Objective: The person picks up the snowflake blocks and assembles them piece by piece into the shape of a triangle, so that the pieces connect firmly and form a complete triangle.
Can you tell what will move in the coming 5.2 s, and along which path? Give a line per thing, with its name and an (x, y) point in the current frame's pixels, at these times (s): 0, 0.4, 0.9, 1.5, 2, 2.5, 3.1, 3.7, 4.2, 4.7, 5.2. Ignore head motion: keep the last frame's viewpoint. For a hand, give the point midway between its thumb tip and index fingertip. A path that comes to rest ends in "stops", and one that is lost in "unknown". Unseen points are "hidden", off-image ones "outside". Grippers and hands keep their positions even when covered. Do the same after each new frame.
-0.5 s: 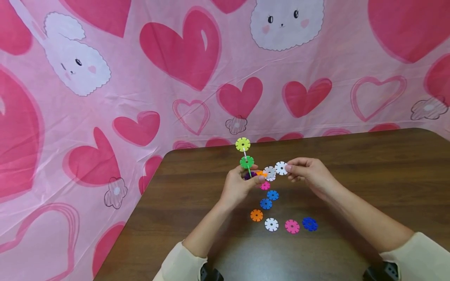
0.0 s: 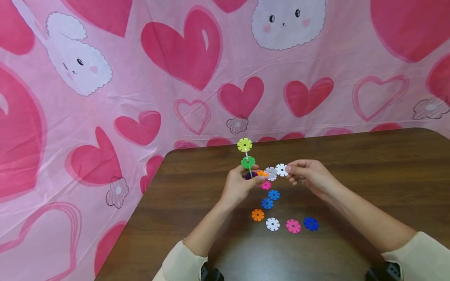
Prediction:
dark blue snowflake block: (311, 224) (311, 224) (311, 224) (311, 224) (311, 224) (311, 224) (302, 196) (296, 168) (295, 171) (294, 170) (295, 164)
right hand: (286, 171) (287, 173) (285, 174) (292, 188) (303, 220) (312, 227) (305, 196) (304, 170) (302, 172) (299, 172) (299, 168)

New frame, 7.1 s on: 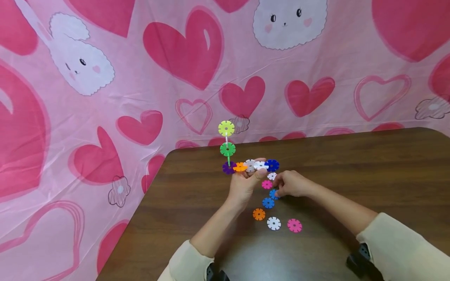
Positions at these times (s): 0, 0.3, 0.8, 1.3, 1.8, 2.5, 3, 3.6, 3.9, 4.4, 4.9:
light blue snowflake block: (274, 194) (275, 194) (278, 193) (279, 175) (285, 162) (283, 163) (283, 165) (281, 171) (281, 173) stops
right hand: (275, 193) (277, 194) (279, 193) (282, 174) (290, 163) (287, 165) (286, 168) (287, 175) (288, 177) (285, 178) (285, 179)

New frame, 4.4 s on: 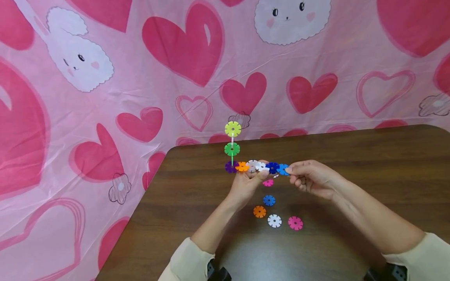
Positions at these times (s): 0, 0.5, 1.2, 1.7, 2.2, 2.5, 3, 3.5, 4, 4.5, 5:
multicolored snowflake block assembly: (237, 162) (237, 162) (228, 158) (229, 157) (229, 158) (228, 158) (224, 158) stops
white snowflake block: (262, 166) (263, 168) (253, 160) (254, 161) (254, 161) (252, 161) stops
dark blue snowflake block: (273, 168) (273, 170) (264, 162) (265, 162) (265, 163) (262, 162) stops
light blue snowflake block: (283, 169) (284, 172) (275, 162) (276, 164) (277, 164) (273, 162) stops
grayish white snowflake block: (275, 176) (275, 176) (275, 176) (275, 176) (275, 173) (275, 169) (280, 162) (285, 158) (284, 158) stops
left hand: (272, 168) (271, 169) (260, 161) (261, 161) (261, 162) (258, 161) (255, 159) (255, 158) (257, 160) stops
right hand: (288, 175) (288, 176) (282, 180) (279, 177) (277, 172) (280, 168) (286, 163) (292, 160) (290, 160) (289, 163) (287, 163)

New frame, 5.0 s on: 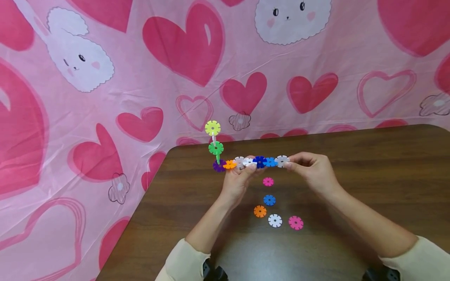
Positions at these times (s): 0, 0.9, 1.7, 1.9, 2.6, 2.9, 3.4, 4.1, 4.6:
multicolored snowflake block assembly: (225, 161) (223, 160) (222, 164) (221, 166) stops
white snowflake block: (249, 162) (247, 165) (247, 164) (245, 165) stops
right hand: (287, 163) (284, 167) (285, 165) (284, 164) (279, 164) (281, 163) (276, 166) (275, 166) (277, 163)

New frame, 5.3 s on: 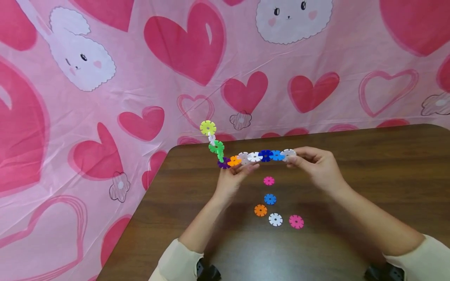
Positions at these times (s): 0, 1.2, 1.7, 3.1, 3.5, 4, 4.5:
multicolored snowflake block assembly: (230, 158) (243, 164) (238, 159) (251, 168) (260, 173) (268, 175) (267, 175)
white snowflake block: (255, 157) (266, 162) (259, 154) (273, 166) (281, 173) (291, 177) (289, 178)
dark blue snowflake block: (266, 156) (276, 159) (268, 150) (282, 163) (289, 169) (299, 177) (296, 178)
light blue snowflake block: (278, 155) (287, 159) (277, 149) (290, 163) hidden hidden hidden
grayish white snowflake block: (289, 155) (297, 157) (285, 146) (299, 160) hidden hidden hidden
pink snowflake block: (296, 222) (296, 222) (296, 222) (281, 188) (277, 163) (274, 150) (271, 153)
left hand: (254, 163) (227, 141) (221, 139) (241, 149) (253, 156) (264, 160) (266, 161)
right hand: (291, 157) (301, 159) (292, 198) (286, 189) (282, 164) (279, 151) (276, 153)

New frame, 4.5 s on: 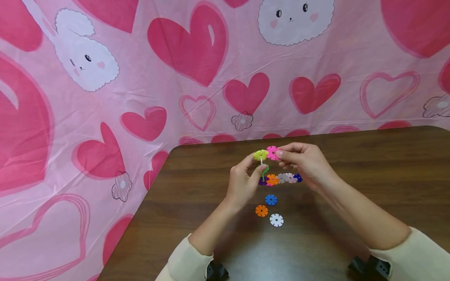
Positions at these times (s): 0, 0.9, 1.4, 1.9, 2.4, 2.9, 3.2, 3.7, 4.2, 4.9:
multicolored snowflake block assembly: (269, 176) (268, 175) (261, 173) (255, 166) (255, 166) (256, 167) (255, 168) (258, 172) (262, 174) (264, 178)
white snowflake block: (290, 178) (287, 177) (282, 171) (276, 165) (277, 165) (278, 166) (277, 167) (280, 172) (284, 177) (288, 183)
dark blue snowflake block: (297, 178) (295, 176) (290, 170) (285, 163) (286, 163) (286, 165) (286, 164) (288, 173) (293, 177) (297, 183)
light blue snowflake block: hidden hidden hidden (293, 162) (294, 163) (294, 164) (294, 164) (297, 171) (300, 179) (306, 186)
pink snowflake block: (273, 153) (273, 155) (263, 149) (253, 142) (253, 143) (254, 144) (254, 144) (258, 148) (263, 152) (264, 154)
grayish white snowflake block: (276, 220) (276, 220) (276, 220) (276, 220) (275, 220) (276, 214) (269, 188) (273, 160) (277, 150) (276, 152)
left hand: (268, 161) (268, 163) (258, 157) (249, 150) (249, 150) (250, 152) (249, 152) (254, 156) (258, 159) (260, 163)
right hand: (277, 153) (277, 156) (272, 166) (273, 215) (278, 223) (276, 213) (272, 190) (280, 160) (284, 151) (282, 153)

